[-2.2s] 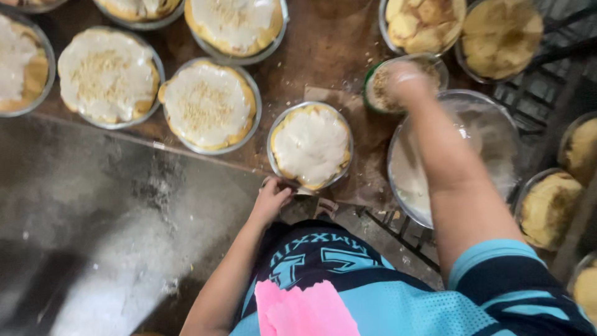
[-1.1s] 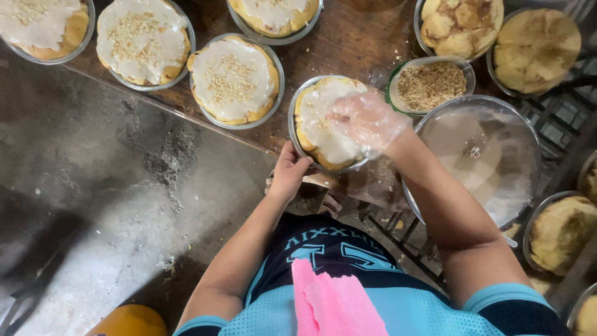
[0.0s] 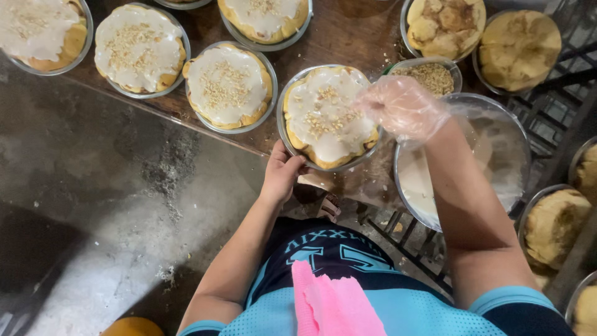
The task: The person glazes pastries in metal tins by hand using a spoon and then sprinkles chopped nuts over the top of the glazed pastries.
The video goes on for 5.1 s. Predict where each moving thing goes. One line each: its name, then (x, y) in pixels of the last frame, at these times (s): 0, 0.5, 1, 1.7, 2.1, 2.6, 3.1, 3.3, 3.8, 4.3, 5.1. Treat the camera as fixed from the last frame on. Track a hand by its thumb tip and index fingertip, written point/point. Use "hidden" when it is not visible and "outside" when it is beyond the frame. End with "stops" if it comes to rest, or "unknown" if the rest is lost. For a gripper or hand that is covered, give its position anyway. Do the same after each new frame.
glazed pastry in a round metal tin: (329, 118) (328, 119) (347, 122) (337, 120) (346, 84) (337, 66) stops
round cinnamon pastry: (446, 26) (446, 26) (446, 26) (446, 26) (446, 26) (446, 26) (455, 10) (471, 16) (381, 179) (343, 185) (362, 189)
round metal tin: (442, 29) (442, 29) (442, 29) (442, 29) (442, 29) (442, 29) (446, 19) (461, 26) (353, 174) (311, 173) (308, 146)
left hand: (302, 157)/(300, 140) (303, 157)/(302, 141) (311, 161)/(310, 141) (307, 155)/(305, 140) (327, 117)/(322, 106) (307, 136)/(307, 125) (253, 194)/(256, 188) (284, 183)/(289, 176) (283, 186)/(290, 180) (266, 185)/(267, 166) (355, 191)/(359, 187)
right hand: (373, 115)/(360, 114) (353, 131)/(341, 126) (385, 112)/(376, 93) (418, 97)/(411, 85) (432, 104)/(428, 95) (432, 99)/(434, 90) (435, 76)/(445, 68) (457, 80)/(467, 66) (372, 195)/(369, 188) (405, 222)/(404, 214) (420, 220)/(431, 209)

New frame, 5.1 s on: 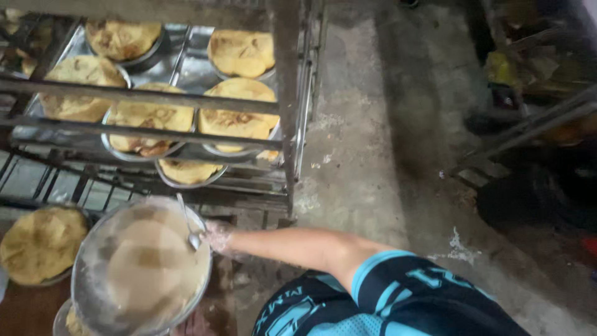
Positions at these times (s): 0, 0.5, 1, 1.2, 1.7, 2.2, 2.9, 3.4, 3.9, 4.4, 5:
round metal tin: outside outside outside outside outside outside outside outside outside (94, 321) (93, 327)
metal spoon: (188, 223) (188, 223) (152, 220) (132, 224) (92, 267) (37, 260) (68, 240) (38, 277) stops
left hand: (180, 294)/(181, 282) outside outside outside (135, 296)/(124, 289) (142, 324)/(142, 319) outside outside outside (139, 329)/(133, 326) outside
right hand: (189, 235)/(179, 223) (209, 207)/(202, 207) (160, 199)/(163, 196) (159, 197)/(160, 199) (130, 242)/(130, 245) (99, 225)/(89, 228) (101, 222)/(100, 222) outside outside (86, 292)/(65, 281) (92, 334)/outside

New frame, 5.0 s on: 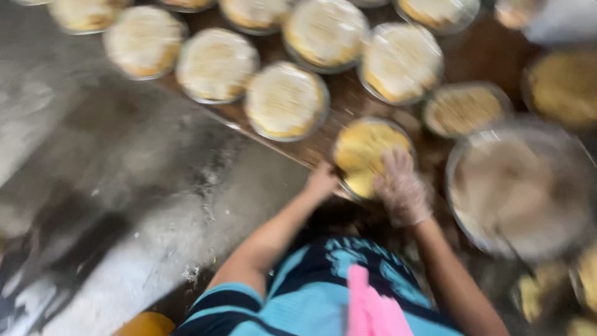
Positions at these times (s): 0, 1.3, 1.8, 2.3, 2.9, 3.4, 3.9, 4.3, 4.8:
round cinnamon pastry: (371, 156) (378, 140) (378, 140) (378, 140) (378, 144) (373, 138) (366, 146) (367, 150) (364, 137)
round metal tin: (372, 159) (377, 142) (377, 142) (377, 142) (375, 147) (370, 141) (363, 148) (364, 151) (362, 137)
metal spoon: (508, 245) (502, 218) (455, 191) (434, 122) (419, 137) (411, 150) (403, 152) (409, 172) (469, 182)
left hand: (333, 174)/(330, 166) (409, 198)/(414, 180) (398, 198)/(404, 186) (343, 170)/(343, 162) (338, 161)/(343, 155) (333, 139)/(337, 136) (336, 123)/(333, 123) (349, 114)/(344, 112) (319, 161)/(318, 157)
right hand: (379, 177)/(387, 151) (492, 228)/(484, 225) (434, 199)/(430, 195) (415, 138)/(411, 129) (404, 148)/(404, 146) (406, 164)/(397, 163) (394, 171)/(386, 158) (399, 187)/(393, 177) (457, 192)/(453, 185)

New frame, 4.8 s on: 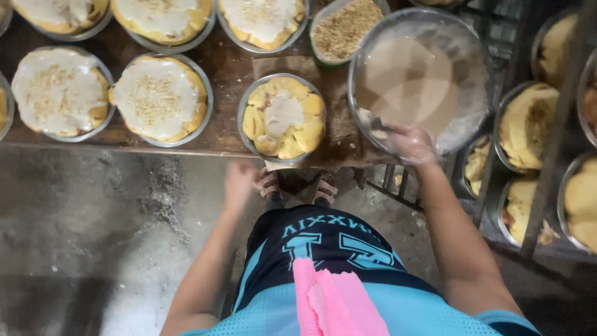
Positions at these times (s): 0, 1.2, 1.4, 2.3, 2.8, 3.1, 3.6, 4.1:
round cinnamon pastry: (284, 118) (293, 118) (286, 121) (300, 119) (304, 124) (303, 122) (291, 129) (295, 122)
round metal tin: (282, 119) (291, 121) (282, 123) (297, 121) (302, 126) (301, 124) (292, 130) (295, 125)
metal spoon: (382, 126) (323, 127) (316, 148) (324, 141) (324, 144) (327, 144) (384, 147) (324, 148)
left hand: (253, 163)/(252, 159) (287, 150)/(286, 139) (265, 149)/(267, 141) (297, 153)/(294, 141) (295, 154)/(294, 146) (295, 153)/(294, 143) (273, 166)/(272, 158) (290, 155)/(286, 146)
right hand: (389, 130)/(383, 124) (340, 137)/(335, 129) (353, 147)/(342, 137) (337, 145)/(337, 142) (342, 138)/(330, 135) (343, 151)/(336, 145) (388, 149)/(388, 143) (337, 143)/(332, 144)

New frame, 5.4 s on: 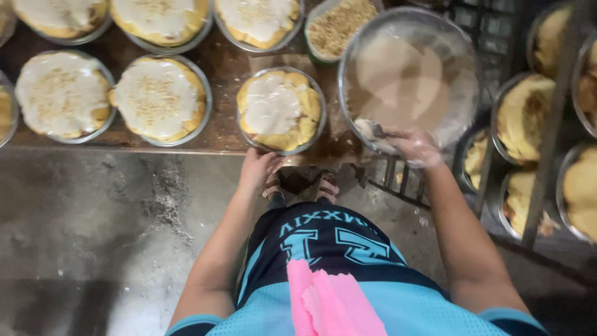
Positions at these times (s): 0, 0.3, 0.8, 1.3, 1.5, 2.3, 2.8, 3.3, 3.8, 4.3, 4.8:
round cinnamon pastry: (279, 110) (294, 108) (292, 112) (287, 117) (286, 109) (288, 114) (279, 119) (288, 105) (295, 104) (284, 110) (277, 109)
round metal tin: (282, 111) (293, 113) (291, 117) (287, 122) (286, 112) (288, 118) (278, 124) (287, 109) (294, 108) (281, 114) (275, 110)
metal spoon: (381, 132) (330, 116) (309, 133) (338, 133) (383, 132) (319, 110) (369, 134) (362, 123) (314, 107) (309, 128) (371, 130)
left hand: (272, 153)/(270, 146) (293, 141)/(287, 134) (283, 141)/(281, 131) (260, 140)/(261, 131) (252, 142)/(252, 135) (277, 144)/(277, 136) (253, 147)/(255, 139) (278, 145)/(279, 141) (289, 137)/(288, 130) (270, 141)/(269, 132) (260, 154)/(260, 149)
right hand: (384, 141)/(380, 132) (344, 127)/(345, 128) (317, 145)/(318, 128) (365, 141)/(351, 137) (395, 133)/(394, 129) (324, 129)/(320, 121) (372, 133)/(376, 129) (370, 129)/(364, 121) (330, 122)/(330, 120) (323, 136)/(316, 129) (374, 143)/(375, 137)

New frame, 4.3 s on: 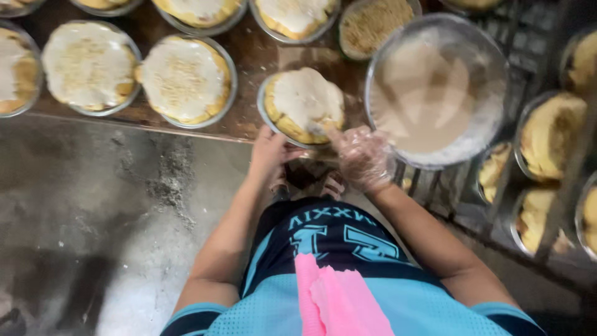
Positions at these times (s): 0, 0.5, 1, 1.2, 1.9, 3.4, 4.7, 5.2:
round cinnamon pastry: (304, 105) (297, 104) (306, 102) (305, 105) (305, 104) (314, 104) (315, 117) (315, 124)
round metal tin: (301, 109) (295, 105) (302, 105) (303, 108) (301, 108) (312, 105) (311, 119) (311, 126)
metal spoon: (329, 127) (391, 135) (326, 126) (341, 109) (329, 123) (403, 120) (332, 144) (358, 150)
left hand: (288, 136)/(288, 126) (275, 147)/(275, 143) (297, 136)/(296, 129) (298, 138)/(297, 131) (289, 137)/(288, 132) (297, 144)/(295, 137) (300, 144)/(299, 135) (287, 140)/(286, 129)
right hand: (343, 137)/(337, 130) (393, 148)/(394, 142) (339, 131)/(337, 131) (344, 122)/(336, 115) (344, 136)/(338, 125) (406, 142)/(409, 130) (343, 141)/(336, 136) (361, 156)/(346, 144)

